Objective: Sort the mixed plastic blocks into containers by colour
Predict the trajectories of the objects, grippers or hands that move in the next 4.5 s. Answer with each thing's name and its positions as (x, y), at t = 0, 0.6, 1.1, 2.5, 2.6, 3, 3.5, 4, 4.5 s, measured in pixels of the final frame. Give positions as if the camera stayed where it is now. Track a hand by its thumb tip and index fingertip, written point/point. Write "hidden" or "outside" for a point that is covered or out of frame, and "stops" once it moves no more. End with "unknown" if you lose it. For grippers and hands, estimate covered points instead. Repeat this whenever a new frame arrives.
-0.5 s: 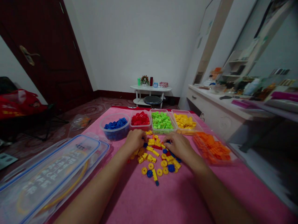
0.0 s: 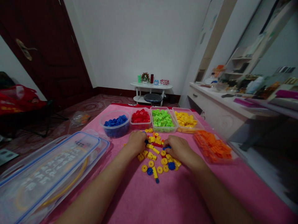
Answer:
bunch of blue blocks: (146, 142) (155, 140) (133, 117) hidden hidden hidden hidden hidden hidden
small blue block: hidden hidden hidden hidden hidden (150, 136) (128, 113) hidden hidden
left hand: (144, 143)/(148, 141) (156, 132)/(162, 135) (139, 110)/(141, 111) (147, 133)/(146, 133) (146, 134)/(146, 133) (153, 131)/(155, 131) (128, 104)/(133, 106) (129, 112)/(130, 112) (134, 137)/(136, 137)
right hand: (169, 149)/(165, 147) (159, 137)/(155, 134) (162, 132)/(160, 135) (166, 131)/(165, 134) (165, 134)/(164, 135) (165, 143)/(159, 139) (163, 145)/(161, 142) (163, 145)/(161, 142) (162, 139)/(159, 134)

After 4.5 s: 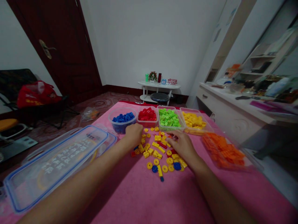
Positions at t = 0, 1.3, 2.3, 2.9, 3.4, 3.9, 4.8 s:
long red block: (162, 146) (162, 146) (162, 145) (170, 144) (174, 152) (175, 147) (157, 140)
left hand: (141, 134)/(143, 134) (142, 129)/(143, 131) (141, 128)/(143, 129) (141, 128)/(143, 130) (142, 128)/(143, 130) (142, 128)/(144, 130) (153, 124)/(163, 131)
right hand: (168, 138)/(166, 133) (202, 121)/(205, 122) (168, 145)/(165, 146) (172, 147)/(172, 145) (176, 156)/(172, 152) (177, 150)/(178, 148) (160, 132)/(162, 133)

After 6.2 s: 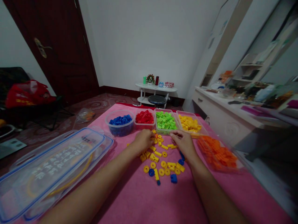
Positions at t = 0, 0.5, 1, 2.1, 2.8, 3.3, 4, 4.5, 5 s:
bunch of yellow blocks: hidden hidden (164, 146) (165, 134) (158, 137) (159, 135) (183, 119) hidden hidden
left hand: (154, 141)/(154, 140) (154, 142)/(153, 141) (152, 142)/(153, 139) (142, 141)/(141, 135) (159, 133)/(157, 141) (156, 129)/(156, 138) (156, 139)/(158, 131) (151, 135)/(151, 137) (150, 139)/(151, 139)
right hand: (171, 134)/(169, 134) (159, 146)/(157, 137) (164, 148)/(163, 145) (164, 134)/(165, 132) (158, 139)/(159, 135) (157, 138)/(158, 134) (181, 120)/(183, 116) (157, 138)/(155, 133) (159, 146)/(163, 144)

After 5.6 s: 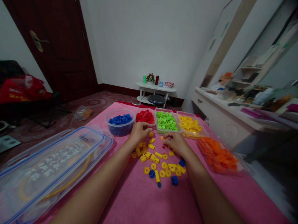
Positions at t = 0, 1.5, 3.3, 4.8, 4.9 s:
long blue block: (183, 156) (183, 156) (183, 156) (154, 150) (149, 144)
left hand: (152, 130)/(153, 129) (157, 145)/(163, 147) (144, 137)/(145, 138) (156, 140)/(164, 145) (154, 136)/(159, 137)
right hand: (164, 141)/(163, 139) (169, 143)/(165, 142) (186, 147)/(184, 146) (162, 141)/(160, 137) (164, 137)/(163, 134)

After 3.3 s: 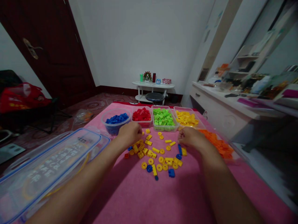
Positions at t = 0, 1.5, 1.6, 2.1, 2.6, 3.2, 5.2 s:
long blue block: (180, 149) (152, 146) (146, 140) hidden hidden hidden hidden
left hand: (140, 134)/(141, 135) (152, 135)/(159, 140) (149, 132)/(154, 132) (128, 111)/(127, 113) (133, 121)/(135, 120) (150, 166)/(152, 166) (154, 181)/(161, 175)
right hand: (182, 140)/(180, 140) (156, 136)/(155, 132) (158, 131)/(158, 129) (159, 130)/(158, 131) (162, 131)/(161, 132) (161, 142)/(159, 142) unknown

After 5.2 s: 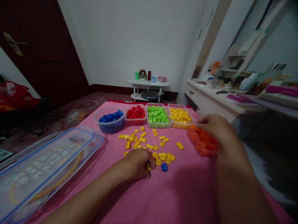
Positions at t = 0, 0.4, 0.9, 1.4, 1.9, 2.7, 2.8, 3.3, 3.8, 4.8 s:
blue square block: (164, 167) (164, 167) (156, 153) (117, 113) hidden hidden hidden hidden hidden hidden
small yellow block: (162, 138) (162, 138) (162, 138) (162, 138) (162, 138) (163, 131) (164, 125) (182, 111) hidden hidden
left hand: (148, 176)/(154, 170) (160, 161)/(161, 163) (163, 156)/(164, 156) (119, 115)/(120, 113) (141, 137)/(145, 137) (145, 137)/(146, 136) stops

